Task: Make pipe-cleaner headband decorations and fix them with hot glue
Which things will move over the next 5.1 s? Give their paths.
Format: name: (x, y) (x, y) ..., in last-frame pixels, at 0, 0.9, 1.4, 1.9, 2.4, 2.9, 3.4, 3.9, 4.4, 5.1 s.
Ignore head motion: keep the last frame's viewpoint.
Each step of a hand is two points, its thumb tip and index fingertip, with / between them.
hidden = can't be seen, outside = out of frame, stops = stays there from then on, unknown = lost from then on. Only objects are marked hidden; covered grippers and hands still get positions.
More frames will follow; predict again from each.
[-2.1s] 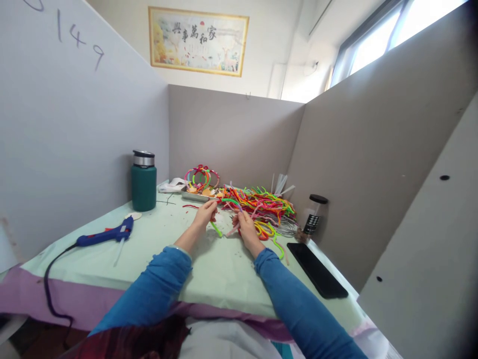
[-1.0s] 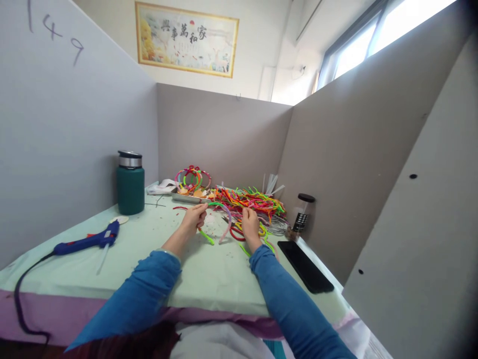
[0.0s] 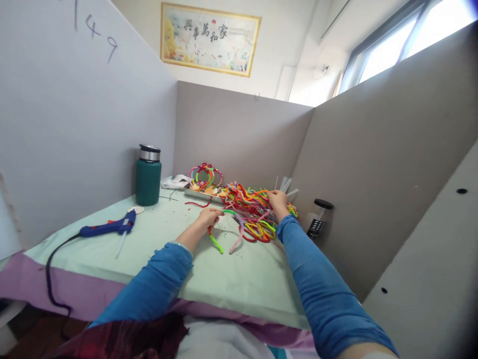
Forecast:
multicolored pipe-cleaner headband: (228, 212) (223, 224) stops
orange pipe cleaner: hidden (246, 204) (228, 184) (219, 183) (211, 203) (224, 203) (214, 211) (217, 216) stops
blue hot glue gun: (113, 226) (113, 226) (113, 226) (113, 226) (113, 226) (113, 226) (113, 226) (113, 228) (115, 227) (134, 219)
left hand: (224, 212)/(223, 216) (244, 203)/(244, 207) (218, 182)/(217, 185) (211, 184)/(210, 187) (206, 216)/(205, 216) (215, 211)/(215, 209) (211, 222)/(215, 221) (92, 235)/(98, 227) (93, 235)/(102, 230) (147, 217)/(152, 213)
right hand: (268, 196)/(266, 197) (248, 209)/(247, 206) (264, 209)/(263, 205) (251, 210)/(249, 211) (253, 212)/(253, 209) unknown

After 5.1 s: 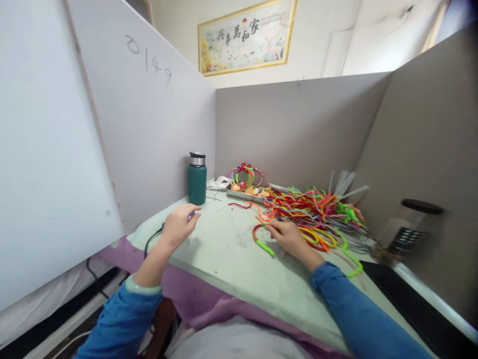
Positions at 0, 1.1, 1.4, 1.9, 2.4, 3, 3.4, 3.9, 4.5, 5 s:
left hand: (200, 215)/(203, 212) (264, 220)/(265, 226) (263, 220)/(265, 223) (264, 221)/(266, 222) (265, 220)/(266, 222) (268, 221)/(268, 224) (271, 221)/(269, 226) (273, 221)/(268, 227) (271, 221)/(270, 227) (268, 223)/(269, 226)
right hand: (267, 227)/(268, 234) (273, 222)/(269, 223) (277, 220)/(273, 220) (275, 222)/(272, 223) (277, 222)/(274, 221) (271, 217)/(271, 220) (274, 219)/(270, 219) (272, 222)/(271, 222) stops

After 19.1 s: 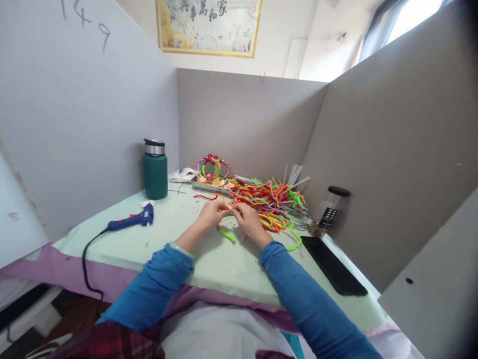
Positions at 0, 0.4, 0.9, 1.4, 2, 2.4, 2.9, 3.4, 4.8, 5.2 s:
multicolored pipe-cleaner headband: (230, 214) (230, 215) (229, 214) (229, 214) (229, 214) (229, 215) (229, 214) (228, 214) (228, 210) (232, 199)
left hand: (230, 211)/(230, 213) (229, 211)/(227, 214) (230, 208)/(227, 210) (229, 209)/(228, 211) (227, 211)/(228, 212) (229, 210)/(228, 211) (231, 209)/(228, 210) (231, 209)/(227, 213) (229, 206)/(228, 206) (228, 198)/(224, 197)
right hand: (234, 210)/(231, 212) (233, 210)/(228, 210) (232, 208)/(229, 211) (233, 210)/(230, 211) (232, 212)/(231, 212) (231, 209)/(232, 212) (231, 210)/(231, 214) (231, 210)/(231, 213) (231, 209)/(230, 208) (236, 201)/(239, 191)

